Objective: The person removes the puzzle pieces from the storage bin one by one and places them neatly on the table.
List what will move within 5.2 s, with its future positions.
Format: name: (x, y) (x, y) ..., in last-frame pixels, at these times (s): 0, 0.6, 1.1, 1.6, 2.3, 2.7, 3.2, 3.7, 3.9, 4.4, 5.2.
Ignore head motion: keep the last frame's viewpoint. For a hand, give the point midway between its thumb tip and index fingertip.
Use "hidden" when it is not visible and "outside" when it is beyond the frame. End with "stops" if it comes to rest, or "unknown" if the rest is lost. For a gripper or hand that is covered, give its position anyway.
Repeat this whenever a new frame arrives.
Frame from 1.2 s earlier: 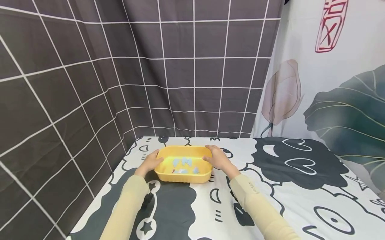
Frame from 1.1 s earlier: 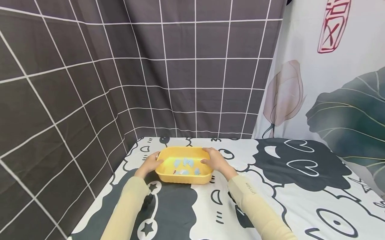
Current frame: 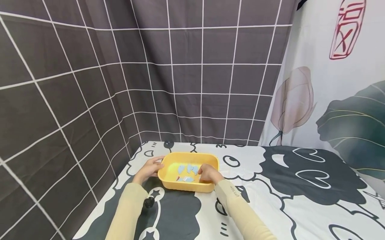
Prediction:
light blue puzzle piece: hidden (201, 174) (201, 174) (200, 172) (207, 160) (222, 160) (226, 176) (227, 178) stops
right hand: (202, 180) (202, 178) (205, 177) (202, 176) (208, 161) (224, 162) (229, 179) (230, 177) (227, 166) (199, 164) (190, 180)

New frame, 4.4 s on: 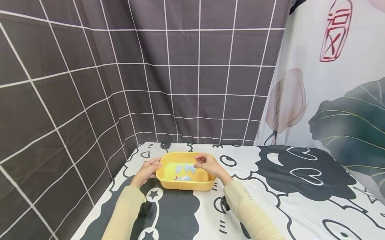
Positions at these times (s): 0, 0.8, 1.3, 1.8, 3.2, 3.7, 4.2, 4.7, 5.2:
light blue puzzle piece: (186, 179) (185, 179) (185, 179) (186, 172) (234, 168) (233, 176) (234, 180) stops
right hand: (197, 164) (188, 180) (189, 181) (188, 175) (234, 168) (237, 177) (237, 178) (226, 161) (193, 167)

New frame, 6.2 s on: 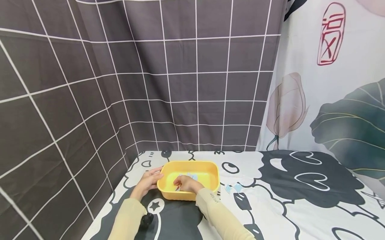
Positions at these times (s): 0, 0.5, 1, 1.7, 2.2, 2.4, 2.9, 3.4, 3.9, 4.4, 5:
blue puzzle piece with red patch: (178, 188) (177, 188) (177, 187) (188, 172) (216, 167) (223, 168) (243, 177) (246, 185) (247, 188) stops
right hand: (182, 188) (181, 191) (178, 190) (190, 174) (217, 169) (226, 169) (245, 179) (250, 189) (252, 191) (245, 179) (212, 165)

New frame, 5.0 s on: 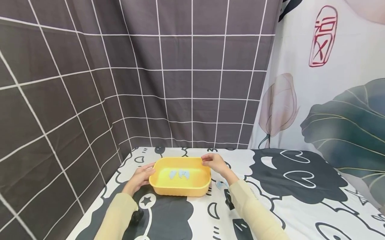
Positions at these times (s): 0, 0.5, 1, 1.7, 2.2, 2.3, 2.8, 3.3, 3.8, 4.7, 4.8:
light blue puzzle piece: (186, 174) (186, 174) (187, 175) (186, 174) (187, 172) (186, 172) (190, 167) (201, 160) (225, 164) (248, 182) (248, 183)
right hand: (205, 162) (190, 166) (188, 172) (189, 178) (189, 175) (188, 174) (192, 169) (204, 162) (228, 165) (251, 185) (252, 185)

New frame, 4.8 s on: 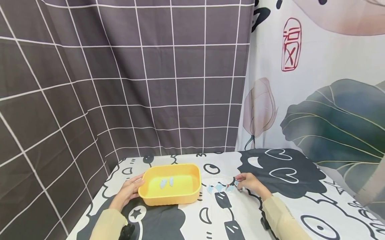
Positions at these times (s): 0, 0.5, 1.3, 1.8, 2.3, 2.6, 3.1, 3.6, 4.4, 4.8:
light blue puzzle piece: (171, 181) (171, 181) (171, 181) (171, 181) (171, 181) (171, 181) (172, 180) (172, 182) (175, 180) (180, 174)
right hand: (240, 185) (242, 183) (210, 168) (188, 171) (178, 178) (175, 180) (172, 182) (173, 184) (175, 182) (181, 176)

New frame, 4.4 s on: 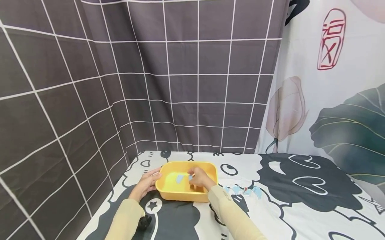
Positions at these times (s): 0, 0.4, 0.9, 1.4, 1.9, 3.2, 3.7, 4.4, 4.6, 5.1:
light blue puzzle piece: (191, 178) (197, 173) (211, 168) (231, 168) (252, 177) (268, 192) stops
right hand: (191, 180) (197, 175) (212, 169) (232, 170) (254, 179) (267, 184) (245, 172) (200, 172) (194, 173) (182, 177)

